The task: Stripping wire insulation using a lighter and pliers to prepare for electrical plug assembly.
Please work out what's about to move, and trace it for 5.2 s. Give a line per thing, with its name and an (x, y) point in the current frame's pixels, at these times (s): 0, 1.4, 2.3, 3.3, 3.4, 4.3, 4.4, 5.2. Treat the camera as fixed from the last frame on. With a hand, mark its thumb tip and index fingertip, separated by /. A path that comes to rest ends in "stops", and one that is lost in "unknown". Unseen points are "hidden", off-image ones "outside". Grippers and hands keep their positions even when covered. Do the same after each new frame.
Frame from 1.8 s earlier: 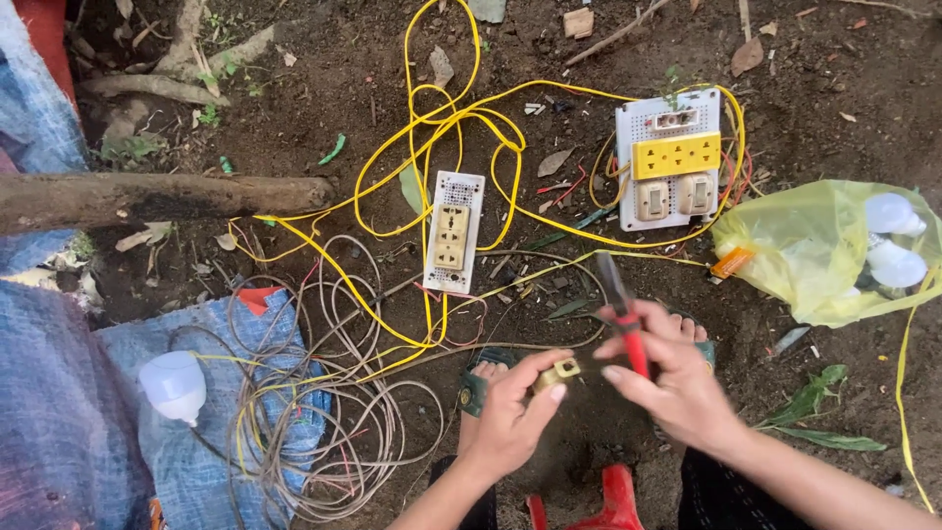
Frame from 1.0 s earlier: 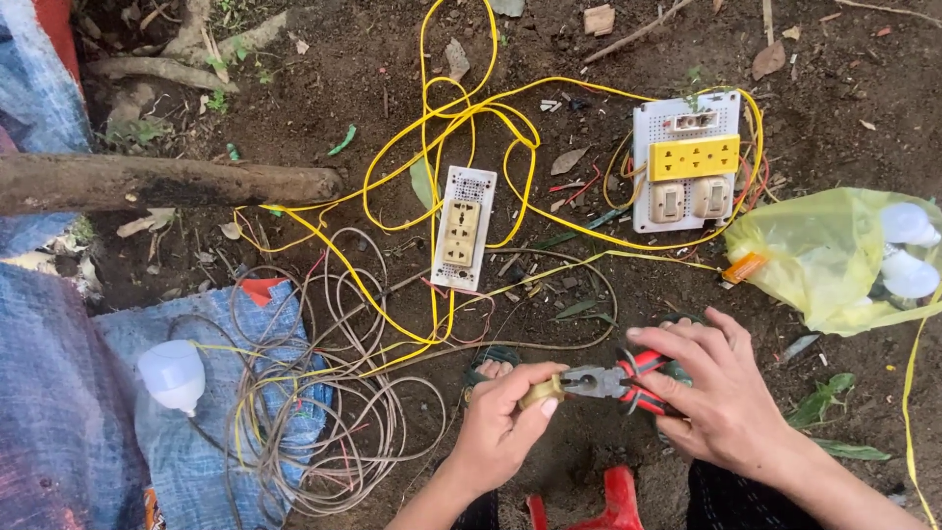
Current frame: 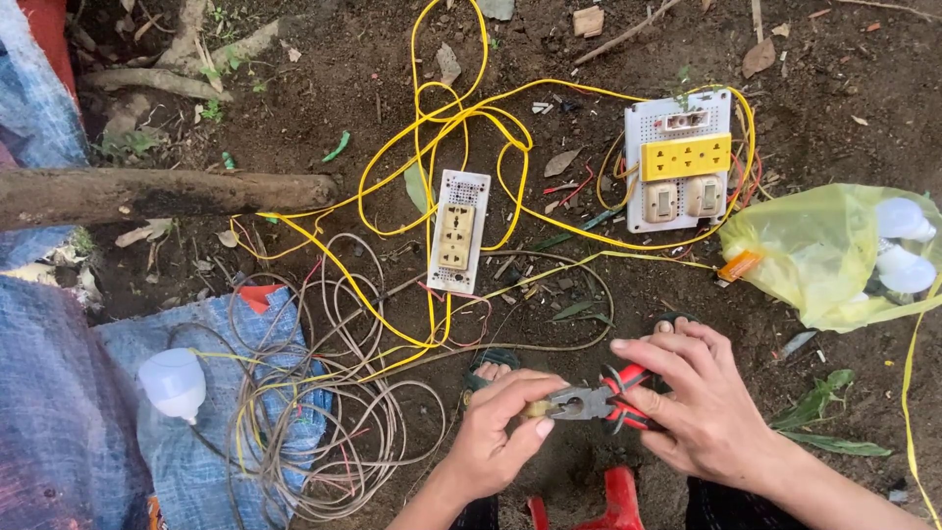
red-handled pliers: (609, 402) (591, 392) (655, 331) (668, 343) stops
cream two-pin plug: (536, 408) (528, 398) (527, 396) (555, 387) (558, 389) (565, 391) (565, 391) (562, 349)
left hand: (549, 417)/(565, 387) (533, 407)/(552, 381) (522, 409)/(541, 385) (544, 393)/(555, 367) (544, 391)/(557, 369) (554, 384)/(566, 376) (553, 384)/(564, 377) (568, 402)/(568, 398)
right hand: (643, 414)/(622, 394) (600, 407)/(609, 397) (648, 387)/(616, 361) (575, 398)/(568, 396) (572, 403)/(566, 400) (573, 392)/(573, 397) (570, 392)/(569, 395) (589, 376)/(593, 379)

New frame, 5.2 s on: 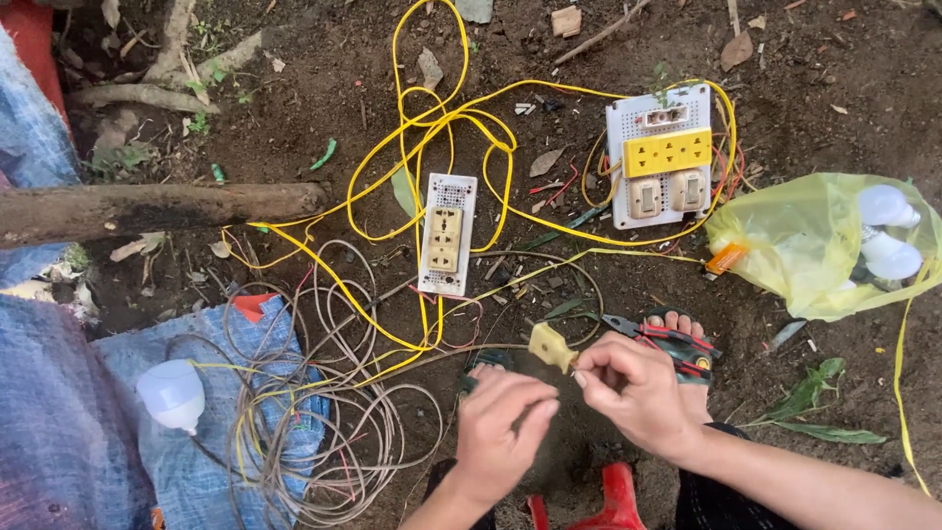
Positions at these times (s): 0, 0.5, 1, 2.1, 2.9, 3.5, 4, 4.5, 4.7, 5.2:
cream two-pin plug: (551, 347) (543, 357) (540, 357) (544, 351) (535, 360) (540, 354) (533, 379) (533, 380) (538, 387) (543, 385)
left hand: (556, 401)/(556, 397) (565, 391)/(568, 402) (557, 391)/(555, 413) (557, 382)/(553, 377) (551, 382)/(545, 386) (555, 384)/(543, 358) (547, 388)/(553, 362) (546, 392)/(554, 367) (546, 398)/(556, 371) (528, 377)/(537, 359)
right hand: (578, 374)/(582, 377) (566, 399)/(570, 384) (562, 395)/(567, 387) (569, 374)/(571, 379) (559, 380)/(561, 382) (568, 374)/(568, 379) (654, 337)/(662, 314) (655, 329)/(651, 338) (643, 355)/(638, 357) (565, 392)/(558, 386)

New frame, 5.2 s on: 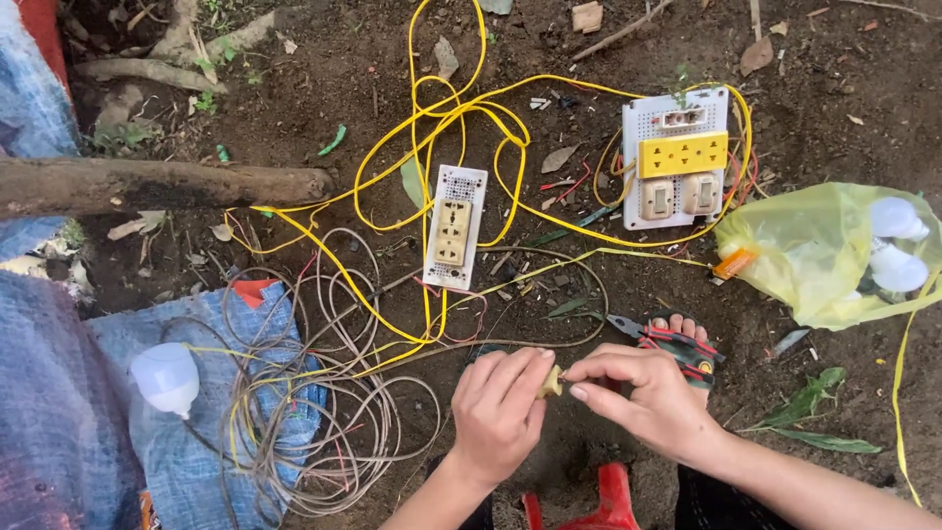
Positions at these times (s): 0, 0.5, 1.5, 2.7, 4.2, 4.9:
orange lighter: (732, 264) (732, 264) (745, 250) (583, 359) stops
left hand: (537, 372)/(548, 354) (552, 369)/(553, 356) (552, 385)/(559, 358) (556, 389)/(547, 357) (569, 401)/(533, 354) (569, 399)/(530, 356)
right hand: (573, 389)/(566, 383) (574, 383)/(568, 384) (739, 284)/(719, 258) (580, 344)/(581, 374) (593, 335)/(594, 358) (591, 338)/(591, 359)

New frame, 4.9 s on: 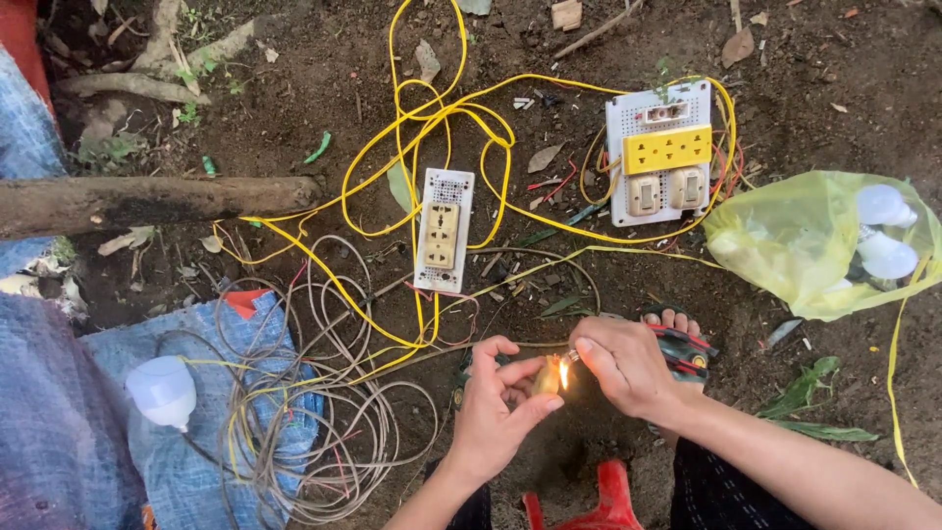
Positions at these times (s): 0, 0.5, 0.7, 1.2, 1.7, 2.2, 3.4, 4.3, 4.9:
red-handled pliers: (668, 343) (668, 343) (668, 343) (668, 343) (668, 343) (646, 334) (604, 381) (607, 380) (593, 337)
cream two-pin plug: (548, 378) (548, 379) (549, 378) (549, 378) (553, 376) (554, 392) (530, 381) (528, 389) (539, 387)
orange lighter: (574, 355) (575, 352) (577, 351) (580, 350) (689, 296) (783, 250) stops
left hand: (560, 401)/(520, 358) (560, 400)/(520, 359) (560, 400)/(520, 359) (560, 398)/(520, 358) (556, 396)/(527, 356) (547, 399)/(545, 377) (531, 398)/(522, 357) (525, 401)/(523, 363) (546, 409)/(549, 351)
right hand: (580, 339)/(582, 359) (581, 336)/(584, 355) (582, 334)/(586, 355) (584, 335)/(588, 354) (645, 267)/(624, 273) (640, 345)/(665, 330) (653, 391)/(605, 367) (651, 391)/(604, 360) (560, 385)/(556, 371)

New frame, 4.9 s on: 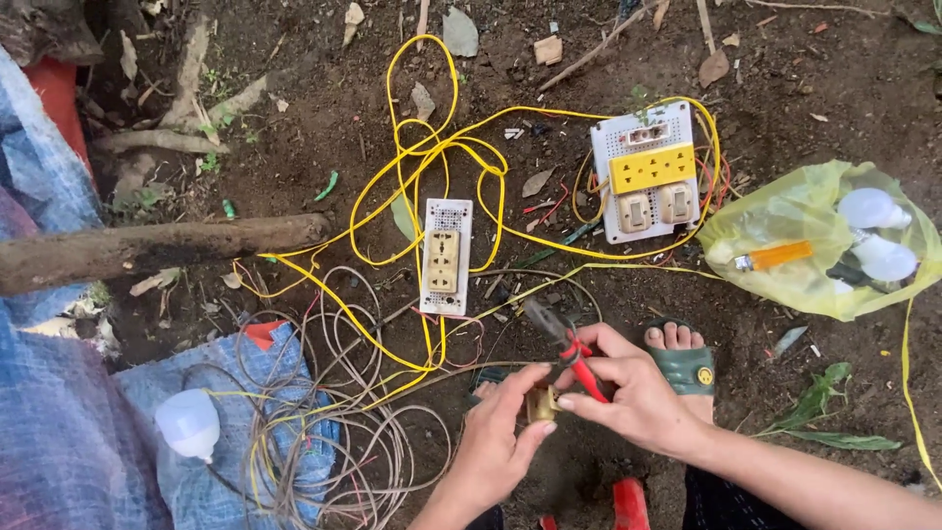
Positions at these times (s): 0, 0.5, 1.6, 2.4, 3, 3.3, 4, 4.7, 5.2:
red-handled pliers: (571, 350) (575, 346) (566, 351) (581, 392) (583, 425) (579, 431) (565, 449) (569, 451) (572, 452)
cream two-pin plug: (540, 403) (547, 405) (547, 409) (548, 441) (540, 458) (535, 465) (520, 469) stops
left hand: (548, 424)/(547, 367) (554, 420)/(556, 370) (556, 425)/(552, 395) (538, 460)/(542, 422) (535, 480)/(538, 437) (530, 484)/(538, 442) (523, 487)/(527, 457) (530, 489)/(531, 457) (530, 485)/(534, 456)
right hand: (560, 400)/(555, 387) (563, 393)/(562, 389) (560, 394)/(560, 393) (631, 403)/(583, 387) (624, 441)/(584, 424) (621, 444)/(579, 425) (625, 445)/(590, 430) (623, 429)/(610, 426) (614, 426)/(612, 428)

